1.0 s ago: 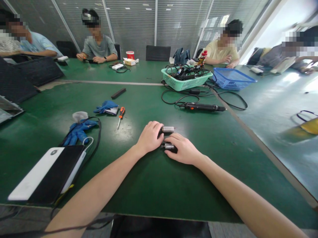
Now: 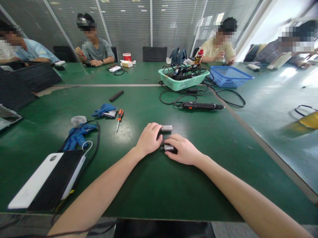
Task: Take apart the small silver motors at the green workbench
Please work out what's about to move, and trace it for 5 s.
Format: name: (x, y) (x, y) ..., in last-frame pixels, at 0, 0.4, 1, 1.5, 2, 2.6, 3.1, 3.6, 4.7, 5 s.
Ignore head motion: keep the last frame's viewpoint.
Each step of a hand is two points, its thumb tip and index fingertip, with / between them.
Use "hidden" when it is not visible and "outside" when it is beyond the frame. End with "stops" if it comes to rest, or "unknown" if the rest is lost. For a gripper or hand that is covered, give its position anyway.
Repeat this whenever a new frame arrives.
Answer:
small silver motor with black end: (168, 148) (169, 148) (169, 148) (169, 148) (169, 144) (171, 141) stops
left hand: (160, 136)/(163, 129) (160, 136)/(164, 129) (160, 136)/(164, 129) (159, 135)/(163, 129) (161, 136)/(163, 136) (164, 143)/(164, 141) stops
right hand: (168, 152)/(165, 146) (168, 152)/(164, 146) (168, 152)/(165, 146) (168, 152)/(164, 146) (169, 147)/(165, 143) (171, 144)/(168, 140) stops

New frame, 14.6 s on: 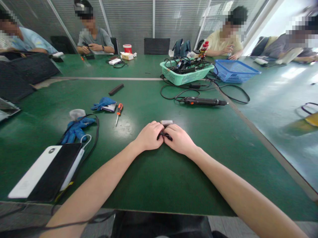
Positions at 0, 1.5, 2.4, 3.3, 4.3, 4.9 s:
small silver motor with black end: (168, 136) (168, 136) (173, 135) hidden (242, 130) (242, 130)
small silver cylindrical motor: (166, 122) (166, 122) (166, 122) (166, 122) (164, 123) (167, 131)
left hand: (161, 136)/(162, 135) (162, 136)/(162, 135) (161, 136)/(163, 134) (159, 137)/(162, 135) (157, 131)/(158, 130) (159, 133)/(160, 130)
right hand: (164, 136)/(164, 137) (166, 137)/(165, 137) (172, 136)/(171, 137) (237, 126)/(240, 128) (164, 125)/(161, 118) (165, 133)/(163, 129)

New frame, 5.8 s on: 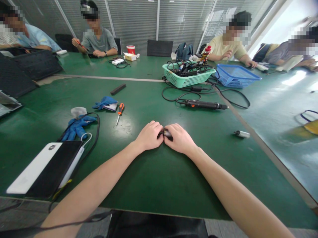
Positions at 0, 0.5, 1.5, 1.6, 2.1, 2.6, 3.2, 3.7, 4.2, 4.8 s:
right hand: (167, 136)/(164, 133) (166, 137)/(164, 134) (166, 137)/(163, 133) (166, 137)/(164, 133) (167, 137)/(164, 134) (166, 137)/(164, 135) (166, 137)/(164, 134) (189, 118)/(181, 120) (186, 121)/(177, 122) (168, 137)/(165, 133)

